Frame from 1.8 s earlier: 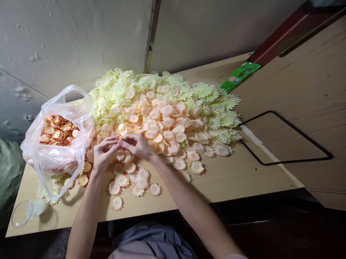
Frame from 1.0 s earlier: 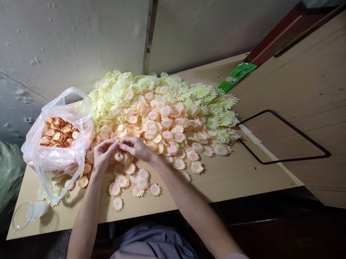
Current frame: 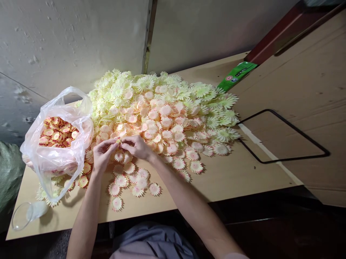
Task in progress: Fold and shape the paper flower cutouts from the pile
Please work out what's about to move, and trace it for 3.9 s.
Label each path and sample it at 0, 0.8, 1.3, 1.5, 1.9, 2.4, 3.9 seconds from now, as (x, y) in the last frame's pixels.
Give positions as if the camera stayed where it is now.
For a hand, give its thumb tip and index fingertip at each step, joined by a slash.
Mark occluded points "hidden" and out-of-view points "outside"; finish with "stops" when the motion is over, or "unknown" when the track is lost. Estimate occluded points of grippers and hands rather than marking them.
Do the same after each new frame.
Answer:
stack of pink paper flower cutouts: (119, 142) (117, 142) (118, 142) (116, 142) (109, 140) (105, 137) (118, 141)
pink paper flower cutout: hidden hidden hidden hidden (116, 145) (130, 129) hidden
left hand: (118, 146)/(116, 143) (116, 146)/(114, 143) (116, 145)/(114, 143) (112, 143)/(111, 143) (106, 140)/(105, 142) (100, 139)/(101, 140) (116, 146)/(115, 143)
right hand: (121, 146)/(122, 150) (118, 149)/(117, 148) (118, 147)/(120, 148) (119, 144)/(120, 147) (119, 145)/(119, 149) (134, 126)/(133, 131) (118, 144)/(119, 147)

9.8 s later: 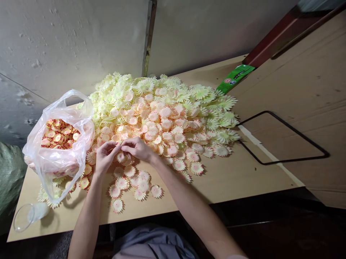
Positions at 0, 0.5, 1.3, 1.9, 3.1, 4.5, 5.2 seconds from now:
stack of pink paper flower cutouts: (121, 145) (114, 142) (115, 142) (118, 145) (117, 143) (116, 144) (109, 139)
left hand: (120, 148)/(118, 145) (112, 145)/(109, 144) (113, 144)/(111, 144) (116, 147)/(117, 146) (115, 145)/(114, 145) (114, 147)/(113, 145) (106, 141)/(107, 141)
right hand: (121, 149)/(120, 152) (128, 145)/(133, 150) (120, 148)/(123, 147) (117, 152)/(119, 149) (119, 148)/(120, 147) (120, 149)/(121, 150) (129, 130)/(130, 130)

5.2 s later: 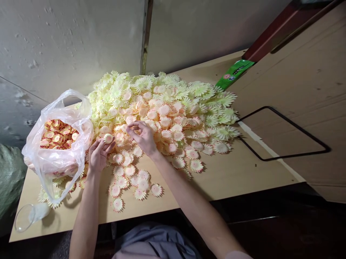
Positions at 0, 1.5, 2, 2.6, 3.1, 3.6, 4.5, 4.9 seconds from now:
stack of pink paper flower cutouts: (108, 138) (118, 142) (117, 142) (117, 142) (118, 142) (119, 142) (113, 143) (115, 144)
left hand: (105, 141)/(106, 141) (115, 146)/(117, 145) (113, 146)/(115, 145) (115, 146)/(116, 145) (115, 146)/(116, 146) (116, 146)/(116, 146) (109, 143)/(108, 144) (109, 143)/(110, 143)
right hand: (127, 129)/(128, 129) (117, 148)/(119, 148) (117, 149)/(117, 148) (117, 147)/(118, 149) (118, 148)/(117, 148) (120, 148)/(119, 148) (126, 147)/(130, 149) (120, 147)/(119, 148)

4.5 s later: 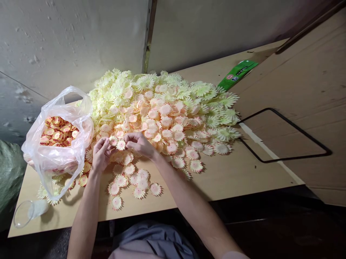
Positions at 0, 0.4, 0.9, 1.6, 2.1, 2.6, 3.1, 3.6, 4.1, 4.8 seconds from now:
left hand: (109, 141)/(108, 142) (109, 142)/(110, 141) (116, 145)/(107, 142) (116, 145)/(112, 140) (117, 146)/(114, 140) (116, 146)/(113, 141) (117, 146)/(115, 142) (118, 146)/(119, 146) (114, 144)/(117, 143) (115, 144)/(115, 144)
right hand: (126, 145)/(130, 147) (120, 145)/(119, 146) (117, 150)/(119, 149) (117, 146)/(125, 151) (118, 141)/(128, 149) (119, 147)/(118, 145) (119, 149)/(119, 148) (118, 151)/(119, 149) (119, 147)/(118, 147) (118, 146)/(121, 148)

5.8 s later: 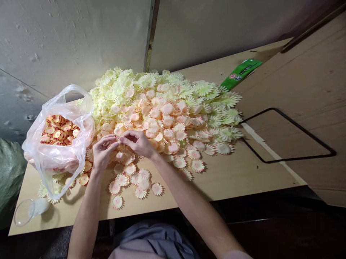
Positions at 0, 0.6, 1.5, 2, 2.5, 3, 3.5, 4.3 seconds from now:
stack of pink paper flower cutouts: (118, 139) (111, 139) (118, 139) (119, 139) (120, 139) (120, 139) (117, 137) (116, 140)
left hand: (118, 144)/(115, 140) (109, 139)/(107, 134) (115, 143)/(112, 141) (114, 142)/(114, 136) (117, 146)/(114, 139) (118, 146)/(113, 140) (117, 143)/(116, 140) (111, 140)/(111, 143)
right hand: (119, 140)/(121, 142) (127, 130)/(125, 122) (122, 139)/(122, 137) (123, 139)/(126, 135) (125, 138)/(126, 135) (124, 138)/(122, 134) (123, 140)/(120, 131) (124, 138)/(129, 137)

